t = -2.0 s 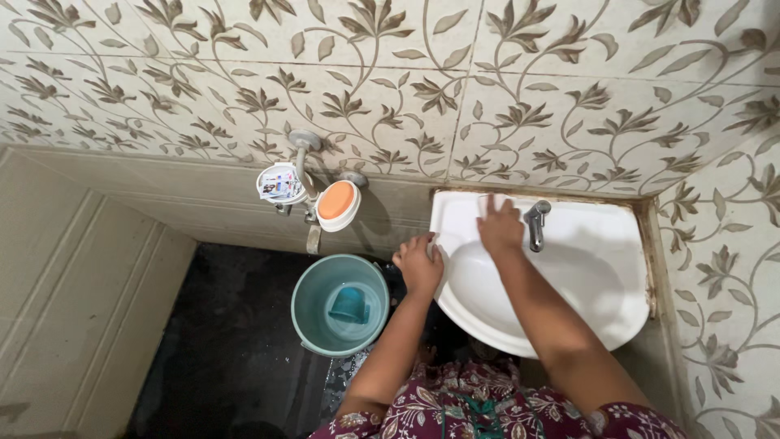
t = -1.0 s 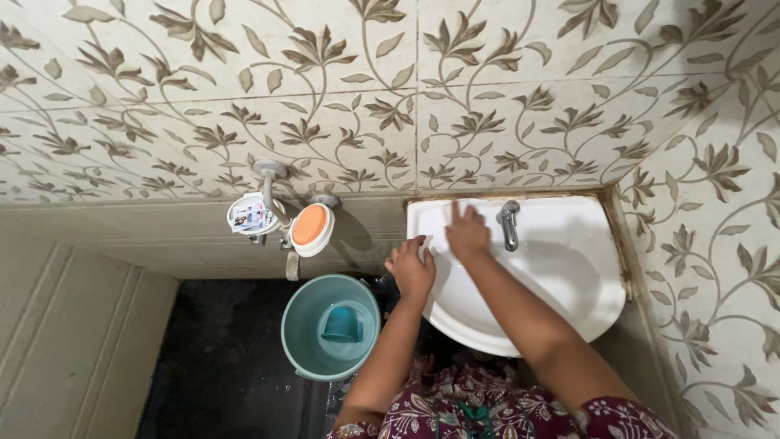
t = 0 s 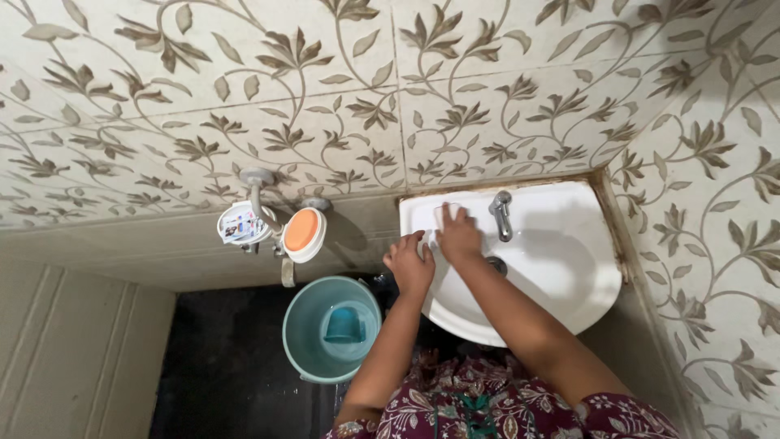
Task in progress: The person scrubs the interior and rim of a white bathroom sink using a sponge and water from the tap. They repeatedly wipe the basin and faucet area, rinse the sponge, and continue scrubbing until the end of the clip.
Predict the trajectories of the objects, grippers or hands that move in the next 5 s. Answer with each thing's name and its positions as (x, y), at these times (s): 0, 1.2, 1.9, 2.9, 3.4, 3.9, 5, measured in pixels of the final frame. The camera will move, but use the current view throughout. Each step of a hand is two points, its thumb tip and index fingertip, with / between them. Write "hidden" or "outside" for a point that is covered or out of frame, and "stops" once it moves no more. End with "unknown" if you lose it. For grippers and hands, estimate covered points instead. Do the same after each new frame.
small off-white scrubbing sponge: (448, 217) (512, 186) (508, 194) (515, 230) (517, 235) (497, 231) (489, 229)
left hand: (426, 247)/(423, 234) (452, 244)/(451, 231) (457, 249)/(456, 236) (454, 254)/(453, 240) (474, 250)/(474, 237) (465, 248)/(465, 235) (452, 252)/(450, 239)
right hand: (437, 235)/(447, 204) (502, 202)/(511, 178) (496, 211)/(504, 184) (510, 234)/(522, 221) (503, 247)/(513, 224) (491, 250)/(484, 225) (486, 250)/(483, 224)

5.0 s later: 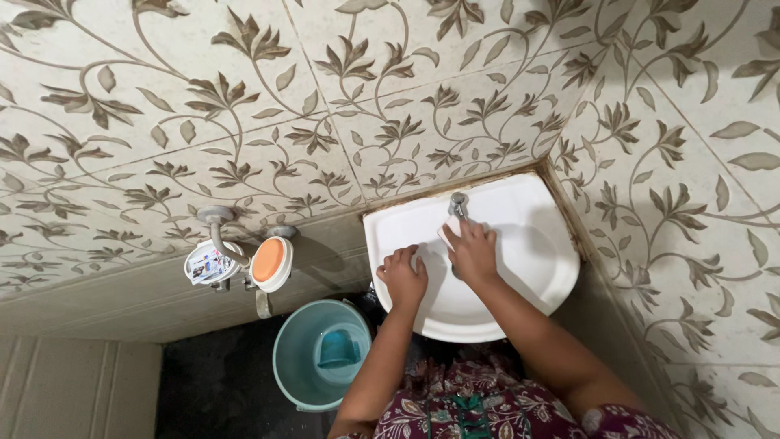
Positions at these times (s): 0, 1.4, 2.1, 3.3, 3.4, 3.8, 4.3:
small off-white scrubbing sponge: (452, 232) (498, 196) (499, 212) (495, 202) (513, 202) (495, 198) (494, 194)
left hand: (420, 260)/(417, 248) (428, 257)/(427, 245) (426, 258)/(425, 246) (430, 255)/(428, 243) (429, 255)/(428, 243) (436, 256)/(434, 244) (431, 260)/(429, 248)
right hand: (453, 253)/(446, 228) (490, 209)/(493, 189) (489, 229)/(494, 209) (486, 217)/(492, 194) (502, 218)/(511, 197) (485, 214)/(491, 190) (485, 209)/(493, 186)

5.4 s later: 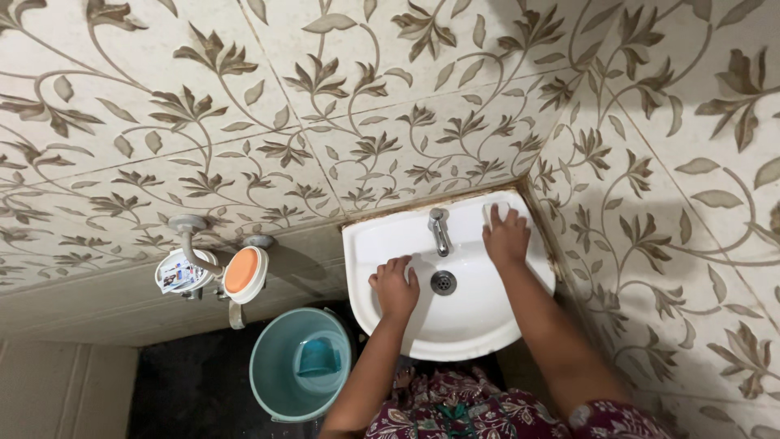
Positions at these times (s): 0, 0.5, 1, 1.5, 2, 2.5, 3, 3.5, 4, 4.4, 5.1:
small off-white scrubbing sponge: (496, 212) (487, 211) (476, 219) (466, 222) (461, 221) (462, 221) (470, 219) (478, 222) (497, 220) (505, 204) (485, 291)
left hand: (411, 270)/(410, 259) (411, 267)/(410, 255) (410, 268)/(408, 257) (406, 271)/(404, 260) (402, 274)/(401, 262) (403, 274)/(401, 263) (405, 273)/(404, 261) (408, 270)/(407, 258) (404, 270)/(402, 259) (408, 276)/(407, 265) (410, 310)/(408, 300)
right hand: (484, 229)/(495, 207) (476, 228)/(485, 205) (467, 236)/(473, 212) (458, 240)/(464, 216) (454, 239)/(458, 216) (456, 240)/(459, 216) (462, 236)/(467, 213) (471, 238)/(475, 216) (485, 233)/(495, 211) (495, 221)/(504, 198) (488, 301)/(490, 290)

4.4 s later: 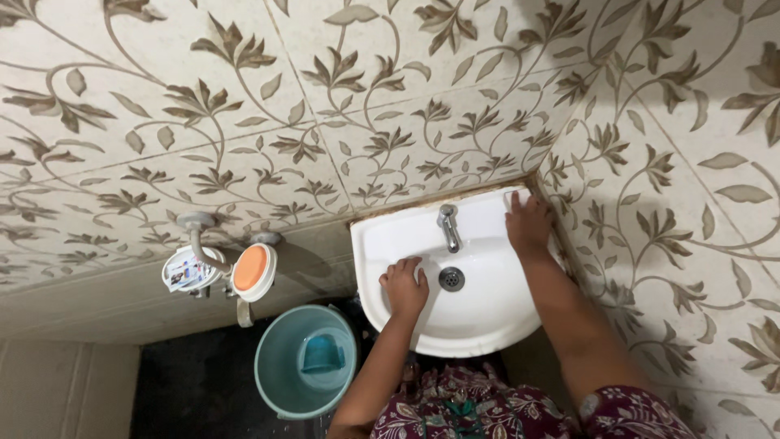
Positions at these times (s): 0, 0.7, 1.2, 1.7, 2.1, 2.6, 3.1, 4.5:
small off-white scrubbing sponge: (517, 200) (497, 287) (477, 297) (464, 304) (486, 289) (500, 272) (462, 300) (492, 278)
left hand: (421, 272)/(420, 261) (423, 307)/(421, 296) (425, 313)/(420, 309) stops
right hand: (507, 217)/(516, 194) (501, 297)/(502, 286) (475, 303)/(472, 287) (442, 316)/(440, 297) (489, 303)/(485, 284) (507, 285)/(497, 271) (463, 313)/(457, 295) (494, 293)/(486, 271)

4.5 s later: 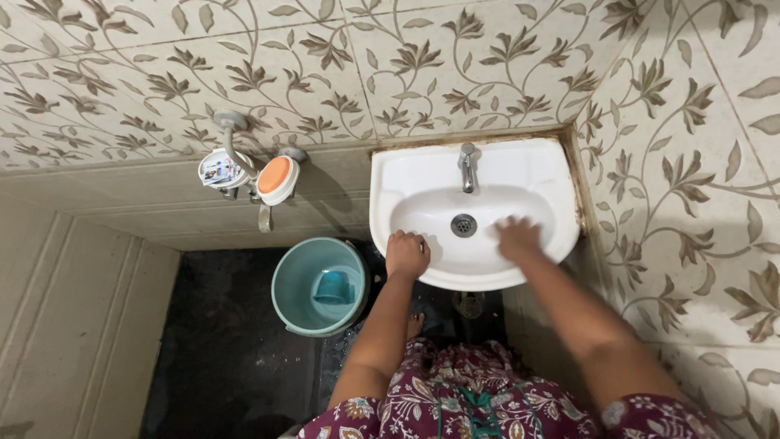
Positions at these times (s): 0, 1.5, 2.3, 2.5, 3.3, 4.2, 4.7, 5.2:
small off-white scrubbing sponge: (502, 229) (498, 230) (430, 198) (459, 203) (479, 198) (447, 197) (434, 199) (466, 195)
left hand: (424, 244)/(421, 247) (426, 244)/(422, 247) (412, 225)/(413, 213) (408, 225)/(408, 211) stops
right hand: (502, 244)/(498, 222) (500, 238)/(498, 222) (424, 199)/(430, 196) (455, 195)/(461, 199) (478, 191)/(479, 195) (445, 191)/(451, 198) (433, 195)/(436, 199) (464, 190)/(467, 194)

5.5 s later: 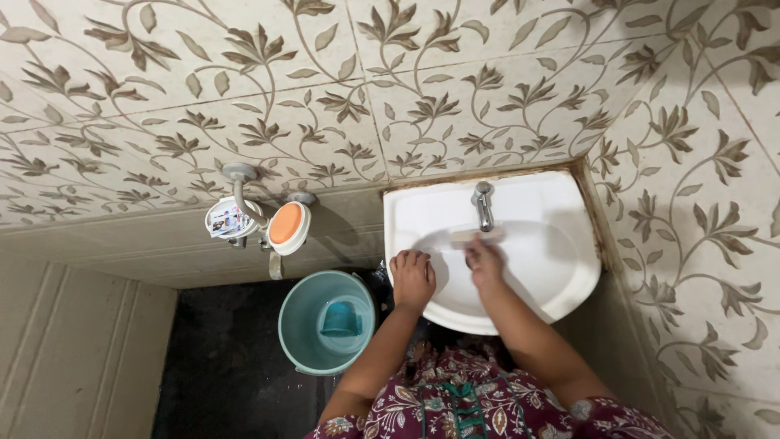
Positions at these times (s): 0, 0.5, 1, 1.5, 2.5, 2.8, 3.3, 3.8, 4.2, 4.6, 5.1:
small off-white scrubbing sponge: (477, 237) (454, 240) (465, 240) (510, 240) (477, 241) (493, 240) (526, 244) (504, 215) (505, 217) (499, 203) (498, 201)
right hand: (475, 231)/(477, 233) (454, 237)/(456, 241) (468, 233)/(466, 237) (514, 231)/(506, 236) (484, 230)/(478, 233) (500, 228)/(489, 232) (524, 238)/(530, 243) (495, 228)/(504, 206) (497, 223)/(509, 211) (497, 207)/(504, 204) (498, 205)/(504, 208)

